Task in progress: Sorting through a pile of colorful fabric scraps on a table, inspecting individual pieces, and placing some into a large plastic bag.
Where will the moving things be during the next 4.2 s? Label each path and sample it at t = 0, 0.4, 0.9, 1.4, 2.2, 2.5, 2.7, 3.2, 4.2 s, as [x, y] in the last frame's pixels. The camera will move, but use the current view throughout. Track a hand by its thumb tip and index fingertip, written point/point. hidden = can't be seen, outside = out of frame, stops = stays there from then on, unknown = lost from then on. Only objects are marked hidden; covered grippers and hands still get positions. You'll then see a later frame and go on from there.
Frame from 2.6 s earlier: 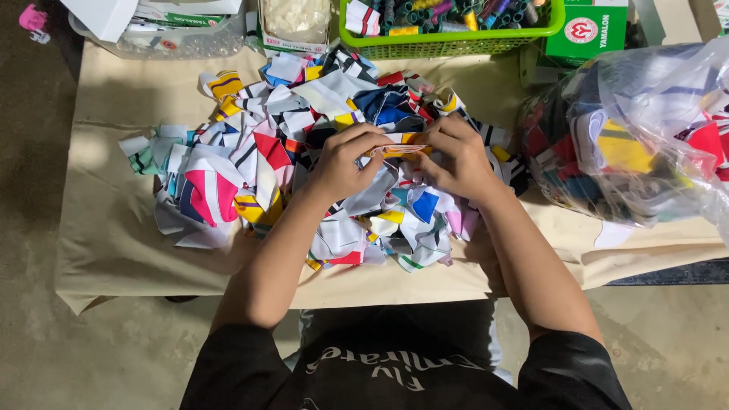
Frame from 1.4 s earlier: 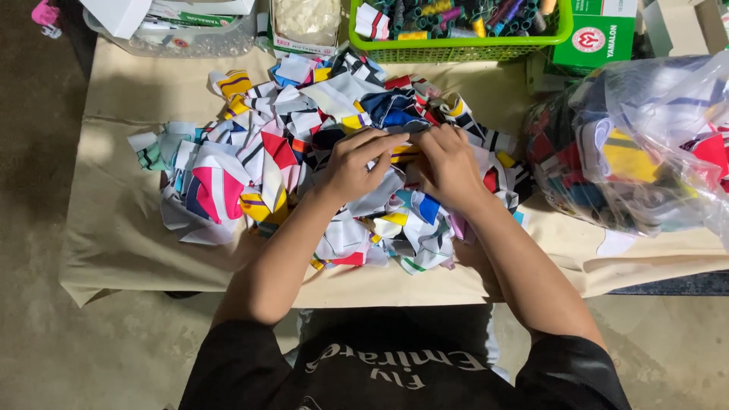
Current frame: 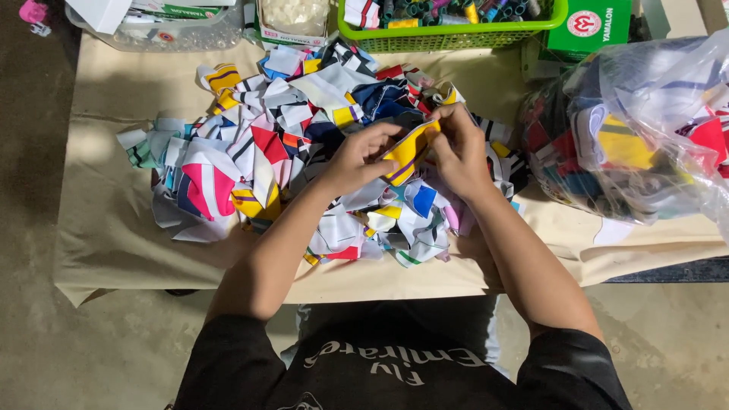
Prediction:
yellow fabric strip with purple stripe: [409, 151] [398, 154] [396, 150] [395, 147] [399, 141] [397, 150] [396, 149] [399, 138] [396, 135]
left hand: [402, 166]/[406, 134] [405, 150]/[410, 148] [401, 152]/[405, 139] [396, 145]/[396, 121] [384, 146]/[393, 126] [379, 123]/[385, 136] [387, 137]/[387, 139] [395, 145]/[394, 125] [392, 143]/[389, 125]
right hand: [433, 133]/[429, 124] [404, 133]/[407, 119] [398, 138]/[408, 130] [394, 135]/[391, 132] [410, 139]/[398, 134] [411, 140]/[392, 135] [414, 137]/[391, 136] [406, 141]/[398, 130] [405, 137]/[396, 124]

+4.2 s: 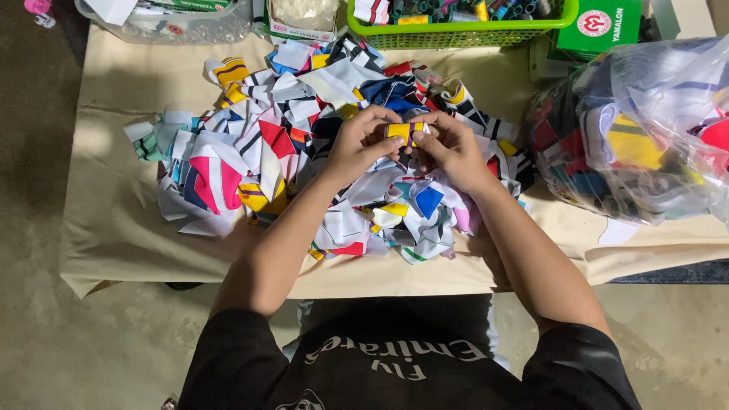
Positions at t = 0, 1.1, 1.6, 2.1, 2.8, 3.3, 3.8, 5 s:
yellow fabric strip with purple stripe: [407, 133] [455, 143] [616, 182] [718, 137] stops
white fabric strip with red stripe: hidden [412, 160] [417, 156] [412, 150] [414, 156] [418, 157] [416, 153] [419, 129]
left hand: [403, 142]/[400, 123] [412, 153]/[419, 155] [407, 147]/[410, 140] [410, 145]/[415, 142] [411, 148]/[418, 145] [412, 147]/[418, 146] [411, 147]/[416, 145] [415, 141]/[408, 138]
right hand: [416, 135]/[407, 122] [459, 153]/[468, 137] [617, 190]/[678, 219] [605, 173]/[644, 162] [430, 117]/[432, 112] [439, 117]/[437, 105] [439, 117]/[435, 109] [437, 124]/[427, 126]

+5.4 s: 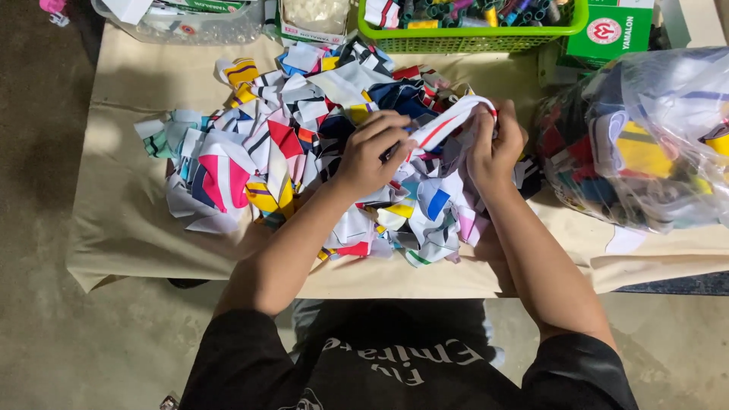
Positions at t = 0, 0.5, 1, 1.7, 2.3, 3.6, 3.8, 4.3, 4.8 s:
white fabric strip with red stripe: [444, 121] [462, 116] [477, 119] [453, 101] [399, 157] [441, 115] [471, 84] [480, 74] [466, 97]
left hand: [416, 143]/[407, 145] [411, 145]/[412, 145] [414, 162]/[411, 161] [380, 139]/[403, 110] [392, 113]/[380, 137] [382, 144]/[387, 140] [407, 166]/[422, 164] [390, 140]/[399, 127] [412, 157]/[429, 160]
right hand: [487, 106]/[475, 115] [521, 98]/[502, 98] [543, 93]/[533, 88] [508, 96]/[501, 92] [423, 135]/[428, 102] [444, 156]/[428, 129] [467, 133]/[467, 84] [449, 148]/[469, 87] [480, 112]/[460, 101]

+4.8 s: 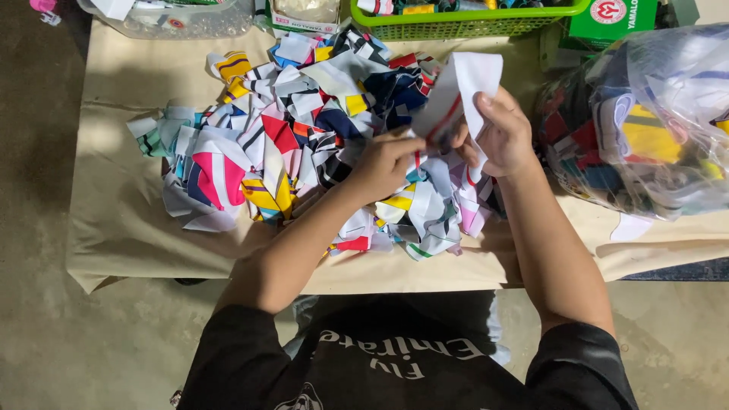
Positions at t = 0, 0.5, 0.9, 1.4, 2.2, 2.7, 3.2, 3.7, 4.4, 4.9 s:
white fabric strip with red stripe: [467, 82] [399, 119] [371, 108] [371, 99] [426, 125] [399, 141] [369, 87] [418, 136] [417, 120] [396, 123]
left hand: [411, 146]/[429, 149] [391, 112]/[398, 126] [335, 90]/[320, 62] [372, 108]/[366, 85] [414, 145]/[415, 167] [374, 97]/[413, 97] [263, 77]/[252, 44] [409, 140]/[413, 87] [399, 118]/[411, 117] [398, 90]/[414, 112]
right hand: [482, 98]/[460, 86] [398, 148]/[387, 98] [421, 147]/[410, 153] [394, 133]/[392, 102] [434, 126]/[417, 100] [406, 159]/[389, 153] [486, 109]/[491, 112] [428, 112]/[423, 146] [417, 127]/[402, 118] [410, 140]/[405, 140]

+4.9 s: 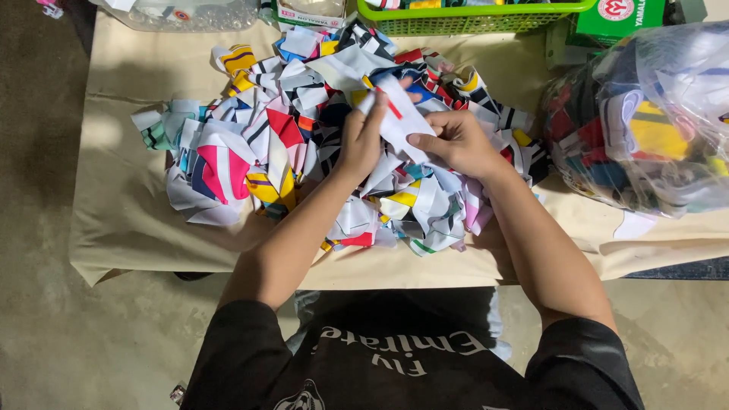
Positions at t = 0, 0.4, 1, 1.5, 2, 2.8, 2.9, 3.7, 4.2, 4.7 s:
white fabric strip with red stripe: [401, 118] [403, 118] [400, 122] [390, 118] [392, 109] [384, 85] [372, 91] [417, 71] [430, 82] [397, 102]
left hand: [405, 84]/[420, 107] [407, 112]/[401, 125] [410, 120]/[411, 124] [363, 91]/[365, 91] [346, 87]/[346, 76] [308, 76]/[322, 59] [285, 71]/[298, 49] [359, 87]/[356, 80] [349, 83]/[344, 91] [362, 94]/[344, 132]
right hand: [415, 136]/[410, 136] [414, 135]/[414, 139] [420, 131]/[415, 139] [435, 133]/[433, 133] [447, 107]/[444, 108] [481, 82]/[475, 83] [468, 96]/[463, 93] [521, 58]/[529, 54] [534, 58]/[535, 51] [467, 88]/[473, 92]

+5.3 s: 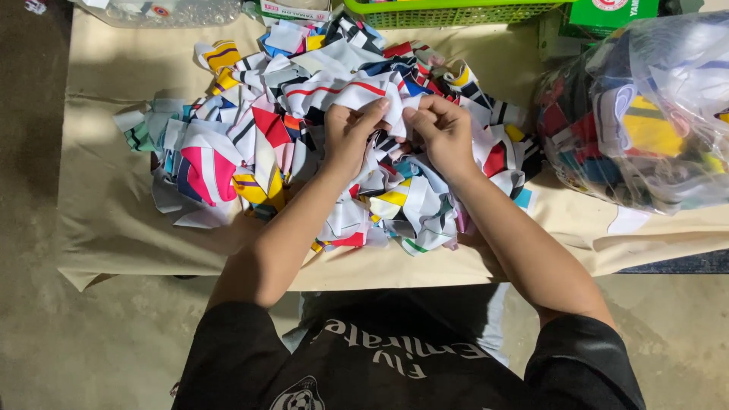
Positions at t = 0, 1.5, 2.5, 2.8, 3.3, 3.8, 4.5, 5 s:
white fabric strip with red stripe: [353, 96] [368, 102] [392, 69] [399, 74] [392, 70] [379, 74] [358, 78] [363, 80]
left hand: [388, 99]/[382, 101] [343, 84]/[358, 66] [310, 72]/[309, 66] [320, 74]/[299, 101] [311, 68]/[306, 69] [282, 64]/[278, 64] [269, 66]/[266, 67] [268, 67]/[265, 65]
right hand: [407, 110]/[406, 112] [414, 110]/[418, 100] [487, 59]/[489, 71] [493, 59]/[498, 77] [484, 62]/[485, 70] [463, 72]/[470, 65] [446, 77]/[450, 91] [454, 80]/[467, 86]

